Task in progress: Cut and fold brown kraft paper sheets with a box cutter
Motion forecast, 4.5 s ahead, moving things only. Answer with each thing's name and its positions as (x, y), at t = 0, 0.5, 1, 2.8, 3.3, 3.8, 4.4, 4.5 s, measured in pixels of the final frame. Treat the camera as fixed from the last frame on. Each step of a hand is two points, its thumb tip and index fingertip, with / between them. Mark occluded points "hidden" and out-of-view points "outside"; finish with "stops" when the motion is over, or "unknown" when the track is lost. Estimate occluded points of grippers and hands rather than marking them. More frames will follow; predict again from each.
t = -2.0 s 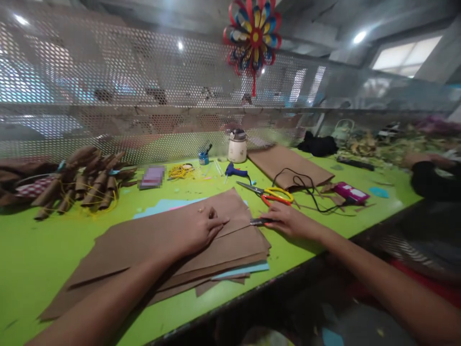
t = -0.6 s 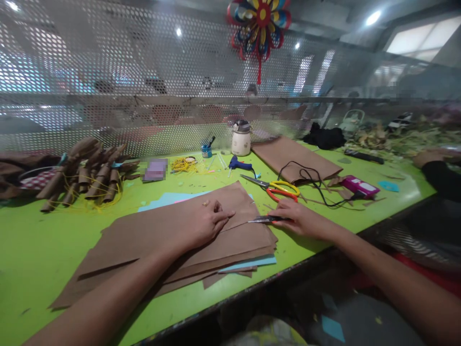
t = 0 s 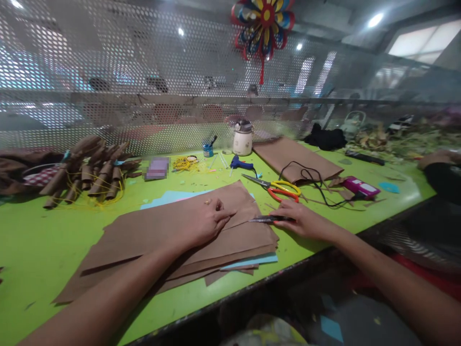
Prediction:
red-handled box cutter: (269, 220) (263, 219) (258, 222) (257, 220) (259, 221) stops
right hand: (275, 222)/(267, 217) (270, 224)/(262, 218) (265, 226)/(256, 221) (259, 225)/(256, 222) (262, 226)/(257, 224) (260, 227)/(254, 225) (265, 227)/(257, 222) (267, 228)/(259, 223)

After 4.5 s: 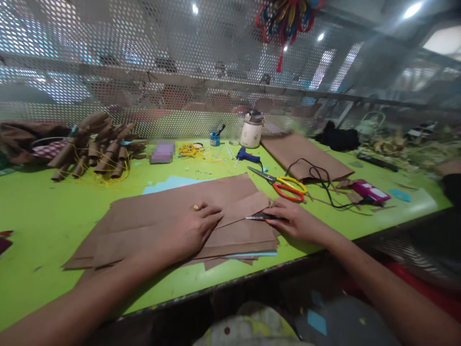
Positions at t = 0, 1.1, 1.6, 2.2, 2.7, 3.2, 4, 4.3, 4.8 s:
red-handled box cutter: (264, 217) (254, 221) (248, 222) (245, 224) (236, 228) (232, 230) (228, 233) (228, 233) (221, 235)
left hand: (217, 223)/(226, 216) (217, 223)/(226, 217) (217, 224)/(225, 216) (215, 221)/(226, 216) (211, 220)/(226, 216) (211, 220)/(226, 215) (183, 235)/(192, 234) (170, 243)/(185, 239) (170, 245)/(181, 240)
right hand: (270, 222)/(261, 216) (258, 225)/(249, 220) (255, 224)/(248, 221) (250, 227)/(244, 224) (244, 231)/(238, 227) (237, 234)/(232, 230) (234, 236)/(228, 230) (235, 236)/(227, 231) (227, 237)/(221, 233)

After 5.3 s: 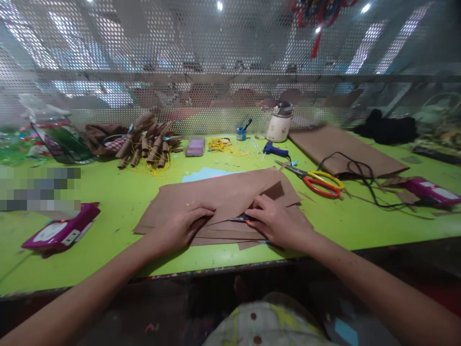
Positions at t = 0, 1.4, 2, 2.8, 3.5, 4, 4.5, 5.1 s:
red-handled box cutter: (246, 219) (221, 227) (219, 231) (205, 238) (183, 254) (164, 268) (306, 184) (259, 169)
large brown kraft paper sheet: (215, 193) (212, 192) (214, 193) (213, 194) (212, 195) (215, 195) (199, 197) (199, 197)
left hand: (207, 221)/(216, 217) (199, 217)/(215, 211) (197, 220)/(214, 211) (200, 206)/(217, 204) (199, 206)/(216, 199) (203, 210)/(217, 201) (219, 222)/(221, 208) (221, 218)/(226, 215)
right hand: (250, 222)/(245, 219) (228, 228)/(228, 229) (230, 230)/(230, 230) (214, 235)/(213, 231) (190, 241)/(189, 232) (186, 257)/(182, 249) (312, 194)/(306, 186) (251, 194)/(247, 187)

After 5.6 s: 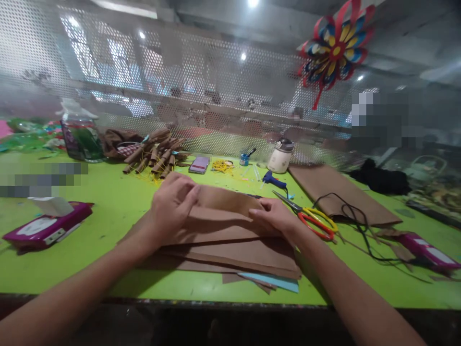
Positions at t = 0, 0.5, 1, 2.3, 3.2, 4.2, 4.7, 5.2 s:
brown kraft paper strip: (220, 201) (254, 218) (245, 205) hidden (240, 206) (242, 206) (249, 215) (236, 219)
left hand: (201, 191)/(198, 192) (227, 192)/(233, 197) (227, 199)/(241, 216) unknown
right hand: (250, 214)/(250, 215) (244, 230)/(243, 230) (247, 228)/(234, 221) (247, 245)/(230, 211) (244, 203)/(249, 206) (251, 194)/(251, 189) (256, 194)/(256, 196) (241, 212)/(238, 208)

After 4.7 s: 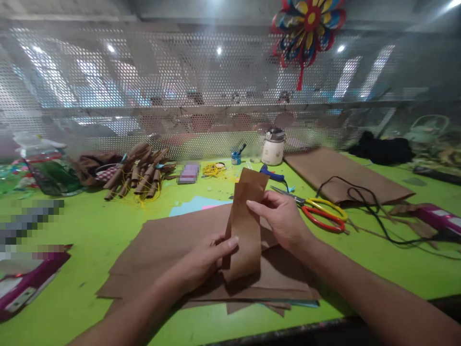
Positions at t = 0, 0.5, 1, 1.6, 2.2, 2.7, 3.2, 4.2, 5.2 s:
brown kraft paper strip: (245, 229) (232, 234) (225, 235) (224, 232) (213, 230) (219, 231) (225, 240) (225, 256) (234, 255)
left hand: (242, 242)/(253, 238) (239, 249)/(247, 237) (215, 214)/(229, 211) (205, 208)/(237, 216) (213, 214)/(223, 213) (220, 217)/(231, 222) (237, 247)/(246, 241) (227, 234)/(245, 227) (248, 256)/(253, 243)
right hand: (248, 203)/(249, 204) (235, 228)/(232, 221) (232, 227)/(228, 229) (220, 249)/(233, 263) (225, 260)/(232, 264) (238, 211)/(237, 213) unknown

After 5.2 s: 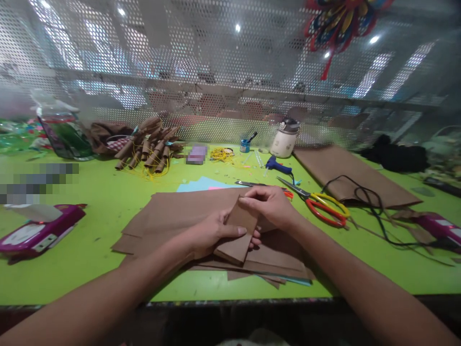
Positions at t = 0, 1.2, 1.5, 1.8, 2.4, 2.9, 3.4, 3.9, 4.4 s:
brown kraft paper strip: (238, 231) (241, 218) (240, 220) (242, 216) (245, 207) (248, 208) (247, 208) (244, 208) (241, 211)
left hand: (251, 232)/(256, 223) (251, 232)/(254, 231) (248, 224)/(254, 225) (243, 211)/(253, 224) (234, 199)/(251, 214) (244, 211)/(251, 216) (238, 206)/(250, 203) (244, 224)/(249, 202) (245, 216)/(246, 205)
right hand: (241, 201)/(243, 205) (251, 202)/(261, 210) (248, 202)/(257, 206) (252, 199)/(254, 201) (257, 190)/(256, 192) (257, 189)/(255, 189) (256, 190)/(254, 187) (256, 190)/(250, 187) (249, 196)/(249, 188)

